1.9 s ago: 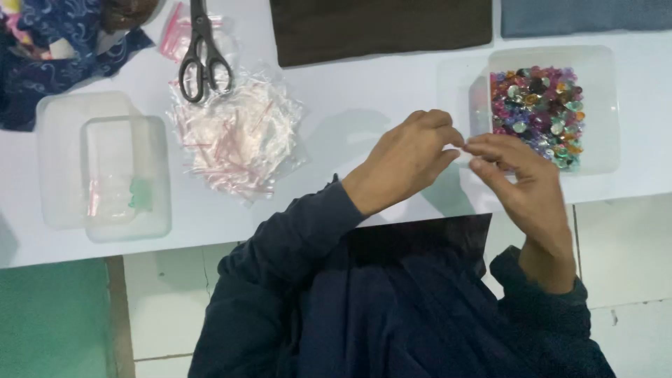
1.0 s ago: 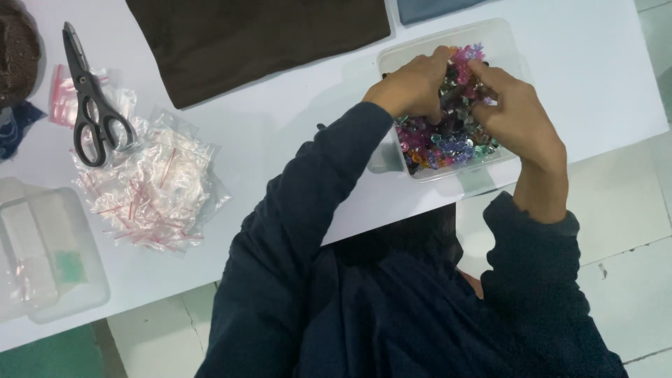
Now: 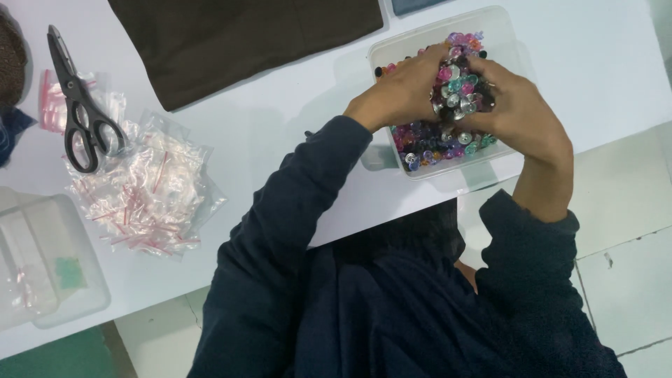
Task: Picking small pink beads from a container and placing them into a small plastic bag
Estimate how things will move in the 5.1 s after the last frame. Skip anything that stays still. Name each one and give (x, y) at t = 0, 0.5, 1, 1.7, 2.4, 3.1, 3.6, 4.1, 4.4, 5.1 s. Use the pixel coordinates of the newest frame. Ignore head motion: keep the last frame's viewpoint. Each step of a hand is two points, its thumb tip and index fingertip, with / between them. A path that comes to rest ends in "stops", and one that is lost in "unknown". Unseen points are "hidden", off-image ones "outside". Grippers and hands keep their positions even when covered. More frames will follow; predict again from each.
small pink bead: hidden hidden hidden hidden (344, 140) (293, 149) stops
handful of multicolored beads: (460, 89) (479, 89) hidden hidden hidden hidden hidden hidden hidden hidden
left hand: (453, 125)/(450, 44) (462, 119)/(479, 57) (451, 84)/(475, 54) (430, 122)/(441, 113) (341, 139)/(341, 132) (290, 151)/(290, 149) (287, 142)/(282, 132) (406, 115)/(412, 106) (411, 112)/(409, 112) (361, 117)/(365, 103)
right hand: (451, 124)/(454, 60) (477, 102)/(481, 56) (488, 95)/(477, 78) (471, 129)/(462, 108) (343, 143)/(346, 135) (293, 153)/(292, 145) (311, 172)/(306, 163) (431, 116)/(425, 105) (430, 119)/(425, 104) (375, 115)/(373, 104)

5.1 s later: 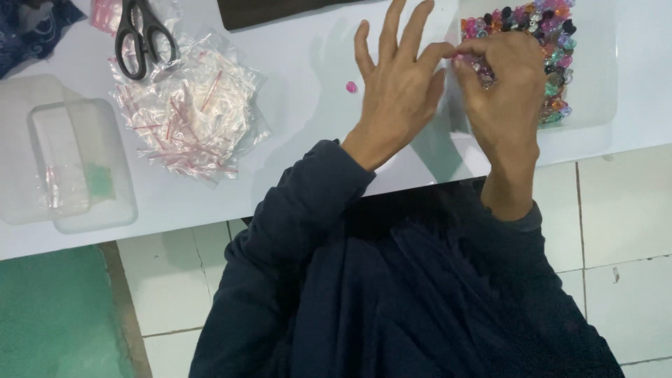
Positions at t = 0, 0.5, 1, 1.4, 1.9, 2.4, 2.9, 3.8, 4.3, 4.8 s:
small pink bead: (456, 58) (362, 84) stops
left hand: (432, 69)/(445, 50) (345, 86)/(357, 80) (340, 98)/(354, 80) (414, 94)/(430, 89) (496, 99)/(494, 111) (490, 100)/(490, 103) (488, 83)/(499, 68) (335, 106)/(356, 91) (346, 95)/(361, 82) (445, 96)/(465, 85)
right hand: (458, 62)/(460, 49) (365, 83)/(365, 77) (365, 88)/(361, 78) (432, 95)/(431, 78) (524, 110)/(519, 97) (524, 116)/(512, 97) (508, 87)/(510, 67) (358, 100)/(359, 87) (366, 98)/(361, 80) (469, 107)/(474, 96)

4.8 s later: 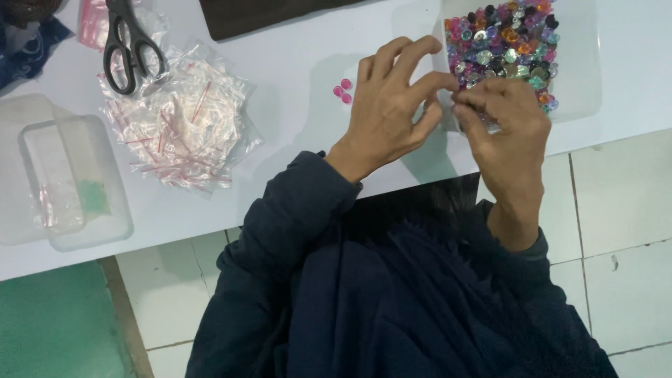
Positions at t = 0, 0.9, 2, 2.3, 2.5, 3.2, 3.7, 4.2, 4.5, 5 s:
small pink bead: hidden hidden hidden hidden hidden hidden hidden (445, 61) (384, 67) (349, 85)
left hand: (431, 95)/(451, 83) (458, 92)/(450, 90) (345, 95)/(349, 89) (343, 95)/(347, 84) (345, 89)/(351, 83) (465, 62)/(459, 53) (460, 65)/(460, 61) (430, 66)/(438, 59) (371, 68)/(384, 62) (337, 87)/(351, 73)
right hand: (456, 104)/(460, 93) (467, 94)/(466, 81) (361, 89)/(363, 87) (359, 90)/(359, 86) (362, 91)/(361, 80) (484, 73)/(477, 58) (481, 71)/(476, 58) (453, 62)/(449, 50) (401, 63)/(393, 53) (365, 78)/(360, 70)

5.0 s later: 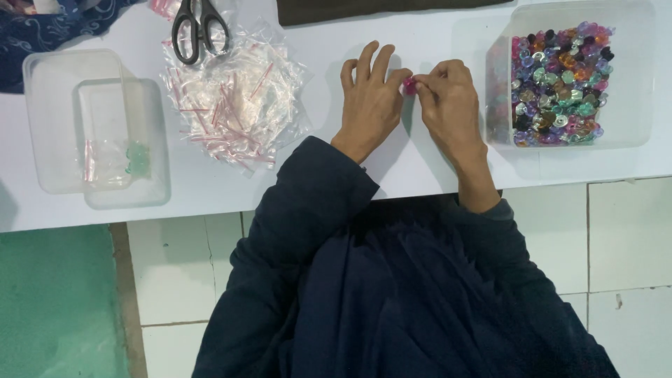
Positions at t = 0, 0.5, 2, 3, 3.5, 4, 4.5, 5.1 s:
small pink bead: hidden hidden hidden (475, 82) (407, 100) stops
left hand: (389, 88)/(405, 76) (397, 88)/(413, 75) (505, 101)/(500, 101) (440, 87)/(468, 81) (379, 113)/(401, 95) (411, 98)/(440, 95) (526, 104)/(509, 88) (521, 101)/(520, 90)
right hand: (419, 82)/(415, 75) (426, 85)/(422, 69) (520, 117)/(520, 118) (479, 85)/(482, 76) (411, 103)/(406, 96) (443, 105)/(443, 86) (525, 102)/(522, 92) (529, 96)/(530, 86)

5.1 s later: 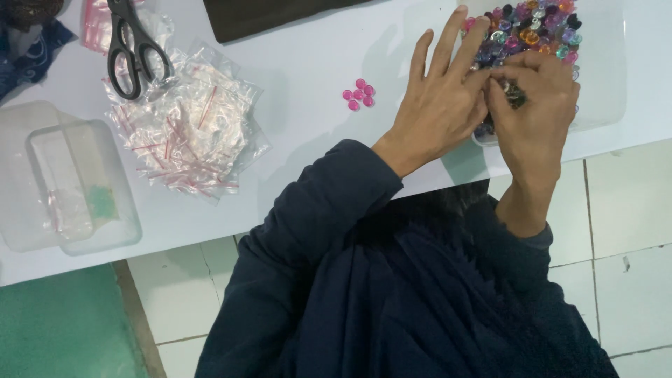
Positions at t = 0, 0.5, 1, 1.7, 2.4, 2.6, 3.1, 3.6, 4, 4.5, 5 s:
small pink bead: hidden (417, 76) (374, 98) stops
left hand: (486, 87)/(484, 75) (389, 88)/(413, 72) (357, 93)/(366, 90) (434, 75)/(462, 83) (468, 90)/(461, 86) (478, 98)/(463, 93) (473, 90)/(463, 89) (428, 112)/(438, 91) (389, 116)/(396, 105) (480, 98)/(491, 94) (511, 86)/(513, 85)
right hand: (493, 80)/(493, 70) (419, 76)/(418, 70) (380, 93)/(379, 87) (471, 94)/(477, 87) (487, 99)/(483, 88) (485, 94)/(483, 87) (489, 92)/(483, 83) (442, 75)/(437, 70) (401, 128)/(394, 119) (552, 104)/(547, 99) (547, 104)/(530, 85)

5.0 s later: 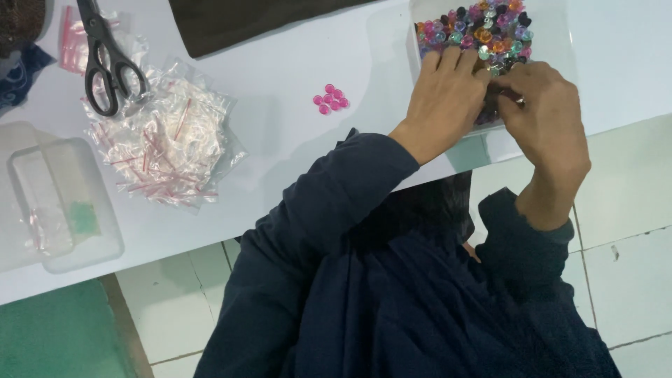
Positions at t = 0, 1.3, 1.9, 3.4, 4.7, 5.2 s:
left hand: (473, 86)/(475, 85) (414, 112)/(435, 105) (324, 127)/(335, 106) (340, 108)/(335, 87) (344, 96)/(349, 83) (473, 92)/(488, 83)
right hand: (508, 101)/(491, 84) (437, 109)/(442, 89) (346, 114)/(332, 95) (341, 106)/(336, 86) (353, 121)/(349, 105) (520, 90)/(505, 78)

